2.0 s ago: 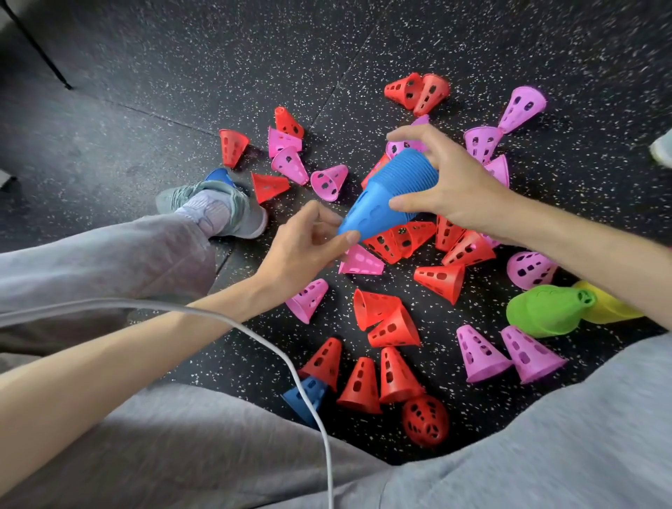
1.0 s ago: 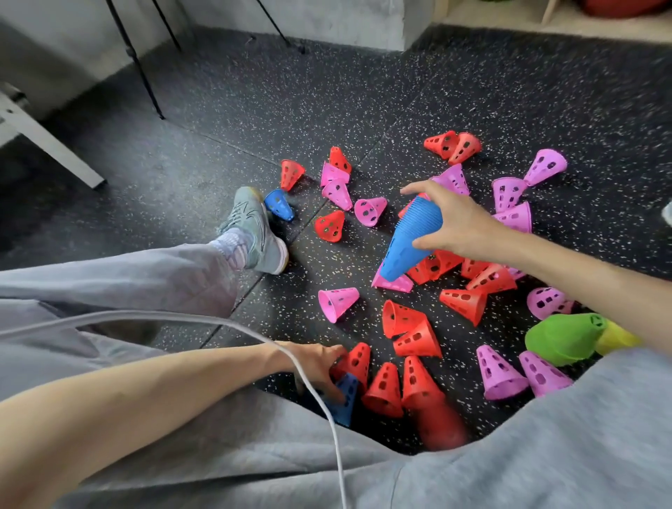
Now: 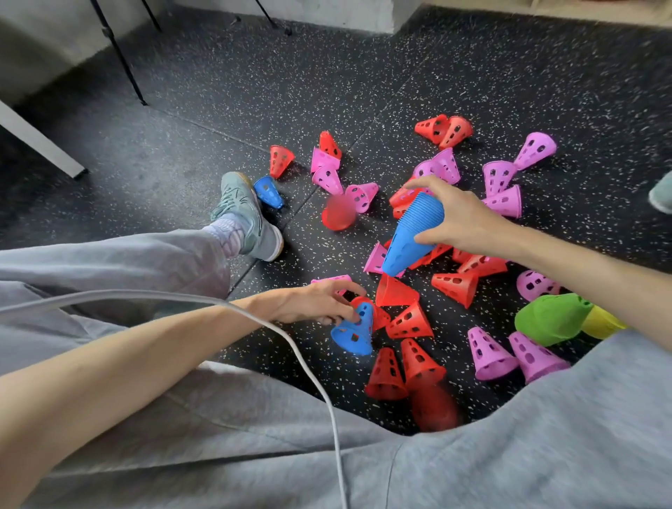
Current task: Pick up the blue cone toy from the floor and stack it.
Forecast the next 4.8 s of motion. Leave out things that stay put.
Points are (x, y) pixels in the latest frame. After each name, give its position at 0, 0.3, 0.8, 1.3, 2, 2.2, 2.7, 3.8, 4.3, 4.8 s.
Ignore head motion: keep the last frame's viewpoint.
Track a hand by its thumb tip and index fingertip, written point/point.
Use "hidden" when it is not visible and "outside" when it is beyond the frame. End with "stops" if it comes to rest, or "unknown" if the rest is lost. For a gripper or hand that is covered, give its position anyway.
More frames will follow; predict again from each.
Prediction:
stack of blue cones: (414, 232) (434, 196) (461, 179) (430, 169) (415, 179) (415, 181) (432, 155) (563, 178) (621, 170) (580, 198)
blue perforated cone: (355, 330) (371, 245) (410, 182) (403, 168) hidden hidden hidden hidden hidden hidden
blue perforated cone: (268, 192) (268, 192) (268, 192) (268, 192) (268, 192) (255, 183) (314, 147) (542, 182) hidden hidden
left hand: (356, 319)/(365, 297) (362, 245)/(365, 219) (408, 185)/(396, 169) (407, 188)/(395, 170) (270, 188)/(267, 175) (262, 194)/(263, 179) (312, 146)/(316, 143) (554, 167)/(547, 149) (614, 179)/(606, 151) (575, 201)/(579, 163)
right hand: (422, 239)/(405, 190) (438, 205)/(440, 154) (462, 179)/(482, 141) (429, 166)/(450, 126) (410, 187)/(423, 139) (414, 185)/(424, 143) (428, 159)/(452, 111) (571, 184)/(610, 133) (631, 181)/(666, 137) (613, 216)/(615, 197)

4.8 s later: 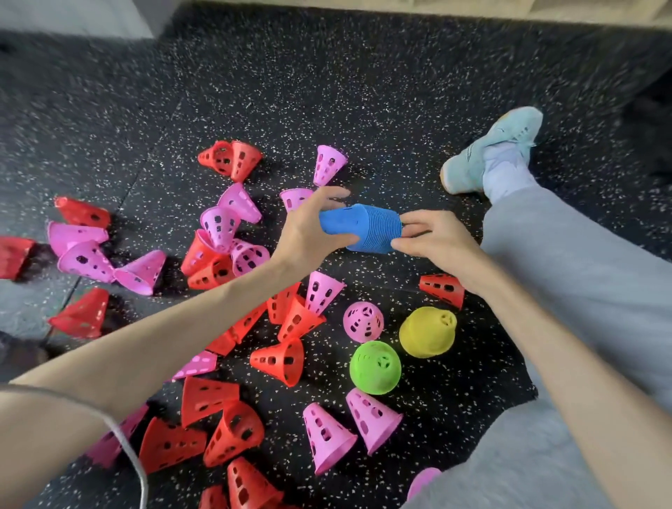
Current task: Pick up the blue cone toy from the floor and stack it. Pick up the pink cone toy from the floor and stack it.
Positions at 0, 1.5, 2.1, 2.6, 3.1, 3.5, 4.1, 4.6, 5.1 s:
stack of blue cones: (362, 228) (359, 270) stops
pink perforated cone: (322, 291) (322, 291) (342, 296) (315, 279) (306, 284) (285, 266) (293, 268) (303, 267) (310, 260)
pink perforated cone: (363, 321) (363, 321) (363, 321) (363, 321) (359, 319) (337, 270) (320, 242) (330, 248) (325, 226)
left hand: (354, 238)/(345, 194) (315, 317)/(312, 276) (330, 305)/(332, 276) (309, 304)/(294, 261) (299, 309)/(285, 262) (283, 287)/(260, 242) (290, 290)/(274, 234) (302, 291)/(291, 234) (311, 278)/(286, 230)
right hand: (392, 246)/(390, 221) (383, 292)/(360, 278) (367, 311)/(352, 303) (348, 323)/(347, 299) (353, 333)/(348, 304) (338, 276)/(341, 259) (319, 263)/(319, 205) (320, 259)/(338, 216) (321, 247)/(326, 221)

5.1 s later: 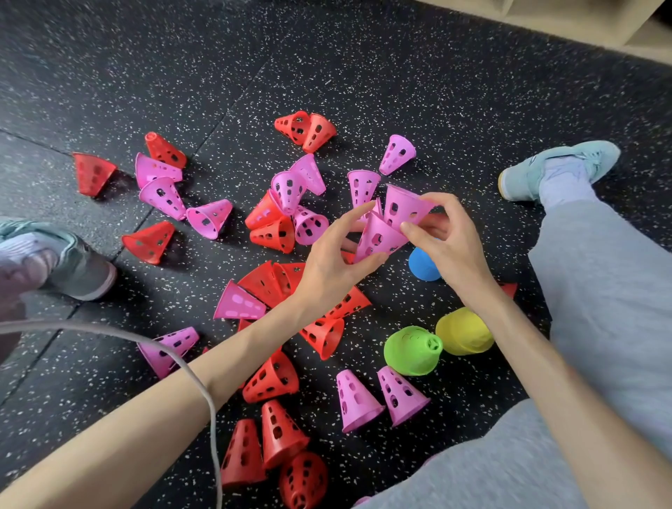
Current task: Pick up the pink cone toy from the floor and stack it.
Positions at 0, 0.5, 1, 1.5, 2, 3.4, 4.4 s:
pink perforated cone: (403, 209) (381, 233) (393, 271) (399, 283) (399, 283) (364, 268) (364, 272)
pink perforated cone: (358, 401) (358, 401) (358, 401) (352, 408) (360, 382) (358, 270) (359, 271)
left hand: (382, 254)/(370, 204) (376, 254)/(357, 209) (353, 379)/(365, 339) (353, 432)/(374, 386) (368, 410)/(378, 356) (374, 281)/(356, 252) (375, 287)/(359, 252)
right hand: (403, 227)/(412, 204) (379, 250)/(376, 242) (402, 283)/(406, 283) (408, 297)/(413, 292) (409, 297)/(410, 292) (390, 274)/(378, 285) (387, 267)/(377, 292)

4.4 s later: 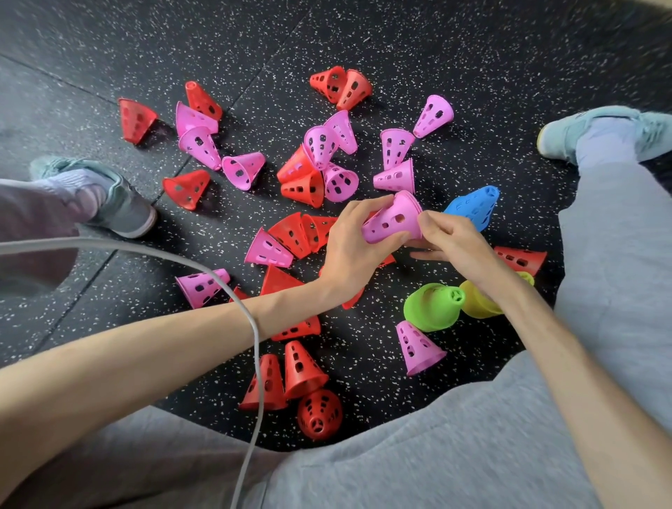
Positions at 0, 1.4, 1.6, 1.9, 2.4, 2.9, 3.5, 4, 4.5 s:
pink perforated cone: (395, 218) (445, 243) (439, 243) (433, 243) (433, 223) (408, 225) (405, 223) (417, 202) (482, 215)
pink perforated cone: (418, 348) (416, 359) (414, 363) (410, 340) (383, 256) (398, 230) (397, 226) (408, 206) hidden
left hand: (404, 236)/(390, 201) (406, 372)/(415, 338) (400, 367)/(406, 341) (397, 348)/(398, 322) (380, 281)/(358, 259) (393, 255)/(376, 235) (389, 249)/(375, 228) (399, 233)/(379, 201) (441, 246)/(447, 216)
right hand: (418, 216)/(407, 239) (469, 229)/(456, 245) (461, 228)/(447, 242) (454, 227)/(443, 248) (457, 212)/(445, 232) (428, 216)/(422, 245) (427, 214)/(410, 223) (430, 207)/(420, 219) (497, 213)/(510, 227)

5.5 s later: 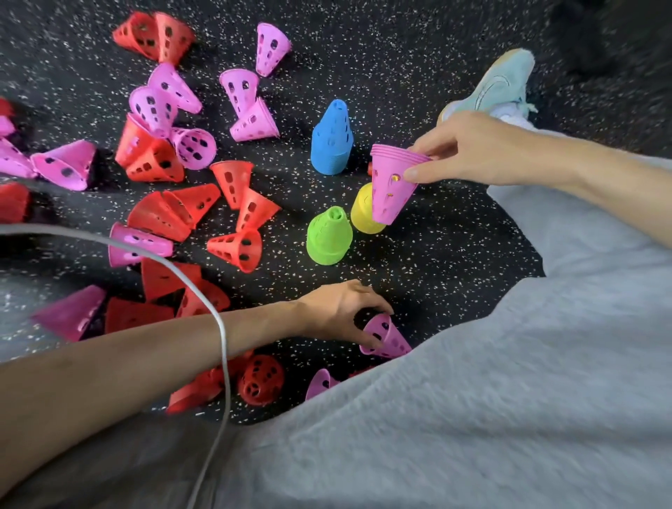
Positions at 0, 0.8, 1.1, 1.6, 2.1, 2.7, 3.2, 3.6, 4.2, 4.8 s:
pink perforated cone: (395, 182) (381, 140) (349, 141) (325, 204) (328, 250) (325, 269) (319, 266) (294, 256) (249, 217) (242, 158)
pink perforated cone: (384, 337) (367, 266) (338, 236) (333, 229) hidden hidden hidden hidden hidden hidden
pink perforated cone: (321, 384) (321, 384) (321, 384) (321, 384) (321, 384) (321, 388) (312, 357) (295, 327) (278, 249) (247, 180)
left hand: (381, 343)/(392, 307) (352, 274)/(369, 227) (330, 227)/(323, 179) (335, 205)/(308, 143) (313, 317)/(315, 296) (323, 370)/(328, 363) (307, 335)/(309, 330) (288, 301)/(287, 307) (240, 232)/(247, 235) (208, 147)/(228, 159)
right hand: (400, 173)/(402, 180) (392, 135)/(401, 148) (358, 143)/(354, 138) (336, 215)/(320, 194) (331, 242)/(327, 230) (326, 259)/(320, 254) (324, 259)/(320, 253) (299, 251)/(286, 243) (268, 226)/(261, 215) (260, 164)/(253, 159)

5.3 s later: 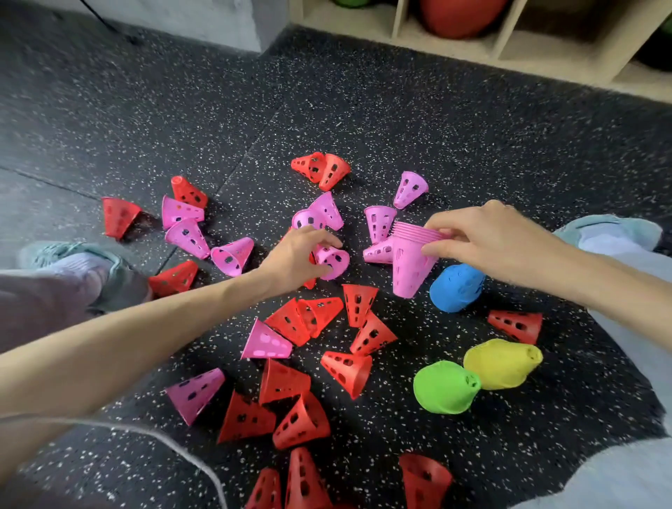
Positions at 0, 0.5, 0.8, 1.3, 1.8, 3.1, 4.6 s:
pink perforated cone: (414, 257) (387, 248) (386, 236) (382, 222) (403, 189) (405, 207) (391, 197)
pink perforated cone: (332, 262) (333, 261) (332, 263) (329, 257) (370, 214) hidden hidden
pink perforated cone: (308, 221) (308, 221) (308, 221) (308, 221) (308, 221) (325, 241) (373, 213)
left hand: (328, 272)/(336, 250) (323, 271)/(339, 241) (323, 278)/(339, 246) (337, 276)/(328, 236) (397, 224)/(369, 196) (326, 257)/(324, 224) (395, 218)/(379, 180)
right hand: (421, 247)/(437, 249) (393, 240)/(407, 249) (397, 226)/(407, 236) (393, 213)/(407, 225) (411, 189)/(421, 202) (415, 204)/(427, 224) (394, 199)/(428, 215)

